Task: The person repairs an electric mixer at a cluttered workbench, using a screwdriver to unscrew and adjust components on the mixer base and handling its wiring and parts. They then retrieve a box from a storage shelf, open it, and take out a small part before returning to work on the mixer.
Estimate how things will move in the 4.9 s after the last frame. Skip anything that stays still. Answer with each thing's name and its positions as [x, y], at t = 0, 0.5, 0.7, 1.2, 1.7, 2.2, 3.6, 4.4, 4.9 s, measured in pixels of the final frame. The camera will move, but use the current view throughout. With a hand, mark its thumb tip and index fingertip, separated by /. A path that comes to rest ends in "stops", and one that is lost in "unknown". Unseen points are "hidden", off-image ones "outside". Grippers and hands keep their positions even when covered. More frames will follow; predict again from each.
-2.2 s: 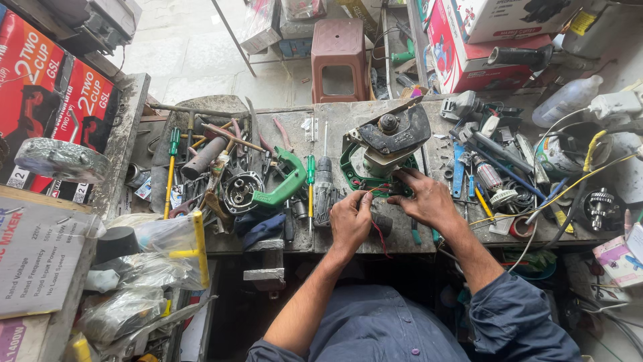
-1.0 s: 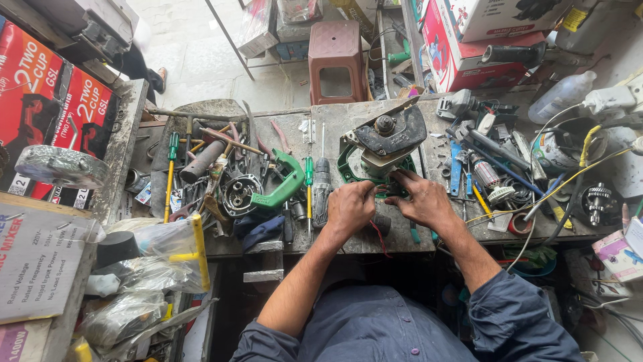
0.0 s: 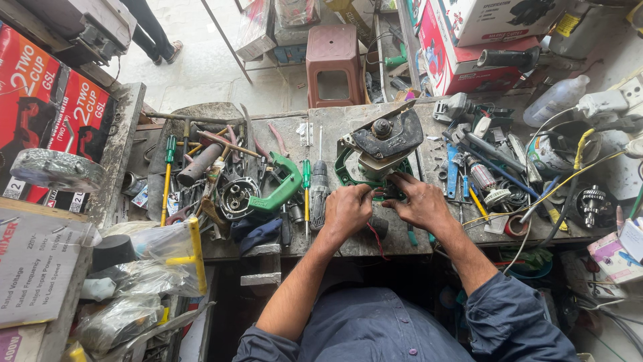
long yellow wire: [541, 203] [541, 203] [541, 203] [541, 203] [541, 203] [541, 203] [484, 218] [518, 208] [521, 212]
left hand: [373, 193]/[370, 196] [374, 193]/[370, 195] [374, 193]/[370, 197] [374, 193]/[369, 196] [374, 193]/[370, 196] [373, 193]/[370, 196] [419, 220]/[420, 206] [342, 238]/[341, 229] [364, 220]/[360, 204]
right hand: [383, 207]/[387, 175] [383, 206]/[387, 174] [383, 206]/[388, 172] [383, 206]/[388, 172] [384, 206]/[389, 175] [384, 206]/[394, 172] [474, 216]/[462, 222] [535, 161]/[542, 180] unknown

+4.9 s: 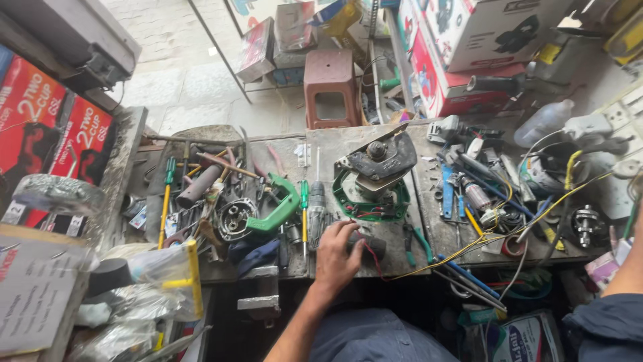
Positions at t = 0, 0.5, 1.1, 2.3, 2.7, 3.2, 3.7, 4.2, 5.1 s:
green-handled screwdriver with yellow shaft: [304, 212] [304, 212] [304, 212] [304, 212] [304, 212] [304, 212] [305, 200] [307, 205] [373, 177]
left hand: [362, 241]/[357, 225] [391, 222]/[377, 193] [390, 217]/[378, 197] [381, 233]/[382, 190] [386, 227]/[384, 193] [388, 228]/[381, 191] [311, 214]/[305, 205] [312, 216]/[298, 199] [379, 196]/[373, 179]

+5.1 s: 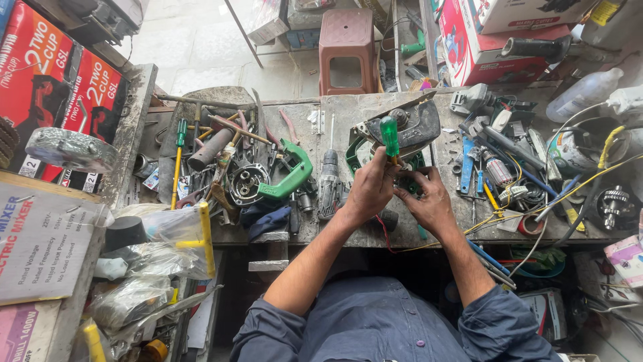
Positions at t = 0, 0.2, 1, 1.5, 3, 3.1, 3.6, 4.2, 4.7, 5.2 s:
green-handled screwdriver with yellow shaft: [392, 146] [396, 145] [402, 144] [408, 140] [412, 154] stops
left hand: [396, 167]/[390, 149] [397, 166]/[393, 152] [398, 166]/[396, 152] [403, 167]/[398, 124] [409, 194]/[390, 170] [411, 193]/[395, 170] stops
right hand: [395, 192]/[401, 172] [396, 192]/[401, 174] [396, 193]/[401, 176] [396, 193]/[402, 175] [430, 113]/[419, 117] [429, 115]/[418, 119] [461, 88]/[441, 119] [417, 124]/[415, 101] [429, 127]/[419, 107] [423, 137]/[420, 114]

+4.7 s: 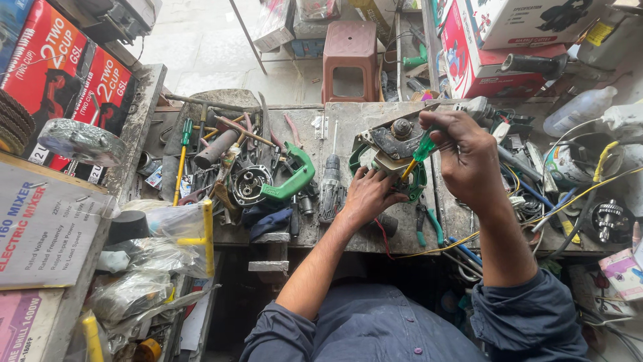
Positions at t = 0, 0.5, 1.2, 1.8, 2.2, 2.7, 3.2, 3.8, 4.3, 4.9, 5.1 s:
green-handled screwdriver with yellow shaft: [417, 158] [415, 159] [415, 158] [415, 160] [414, 160] [420, 155] [427, 152] [433, 160] [430, 161] [420, 169] [420, 173]
left hand: [407, 200]/[398, 172] [407, 199]/[397, 172] [407, 199]/[394, 177] [407, 199]/[394, 171] [407, 200]/[396, 170] [389, 195]/[387, 179] [387, 190]/[387, 179] [400, 203]/[396, 168] stops
right hand: [432, 134]/[423, 114] [427, 143]/[424, 120] [425, 141]/[423, 120] [427, 139]/[418, 118] [429, 140]/[420, 116] [421, 154]/[431, 108] [431, 147]/[451, 106] [437, 153]/[455, 116] [429, 157]/[448, 119] [456, 135]/[441, 146] [458, 123]/[451, 151]

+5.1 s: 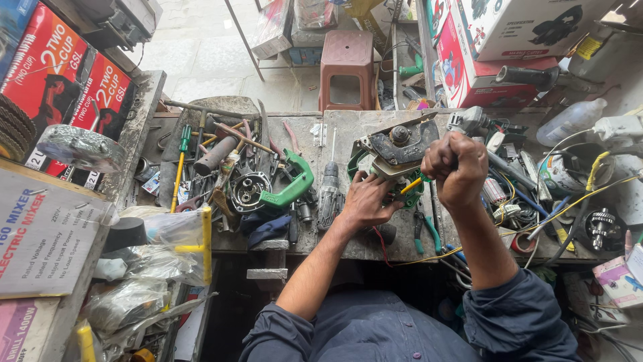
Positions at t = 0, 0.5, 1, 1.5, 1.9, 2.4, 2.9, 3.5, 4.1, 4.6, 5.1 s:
green-handled screwdriver with yellow shaft: [419, 181] [414, 172] [412, 174] [412, 176] [412, 174] [412, 174] [411, 178] [414, 181] [416, 173] [456, 177] [449, 184]
left hand: [401, 208]/[397, 179] [401, 207]/[395, 182] [401, 207]/[396, 181] [402, 208]/[396, 181] [401, 208]/[395, 183] [401, 208]/[397, 181] [400, 210]/[397, 183] [401, 208]/[397, 178] [385, 210]/[391, 180] [385, 203]/[385, 196] [392, 209]/[388, 194]
right hand: [456, 132]/[449, 160] [425, 147]/[420, 134] [427, 158]/[419, 139] [423, 159]/[417, 139] [425, 158]/[419, 136] [418, 167]/[417, 140] [423, 165]/[416, 143] [414, 175]/[408, 157] [413, 173]/[414, 145] [476, 174]/[491, 161] [476, 178]/[490, 166]

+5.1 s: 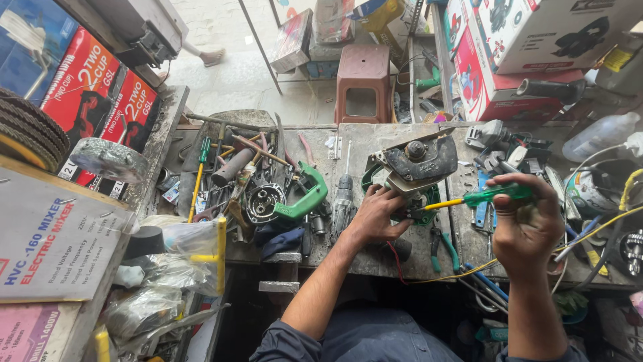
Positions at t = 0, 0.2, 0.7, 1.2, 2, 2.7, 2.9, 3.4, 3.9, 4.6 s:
green-handled screwdriver with yellow shaft: [467, 200] [450, 200] [452, 198] [451, 197] [451, 197] [436, 200] [436, 202] [437, 201] [435, 209] [434, 201]
right hand: [496, 195]/[511, 182] [474, 194]/[487, 178] [477, 192]/[486, 177] [471, 193]/[480, 176] [473, 191]/[483, 175] [459, 192]/[450, 177] [455, 189]/[450, 176] [456, 197]/[448, 180] [449, 200]/[447, 190] [444, 195]/[450, 178]

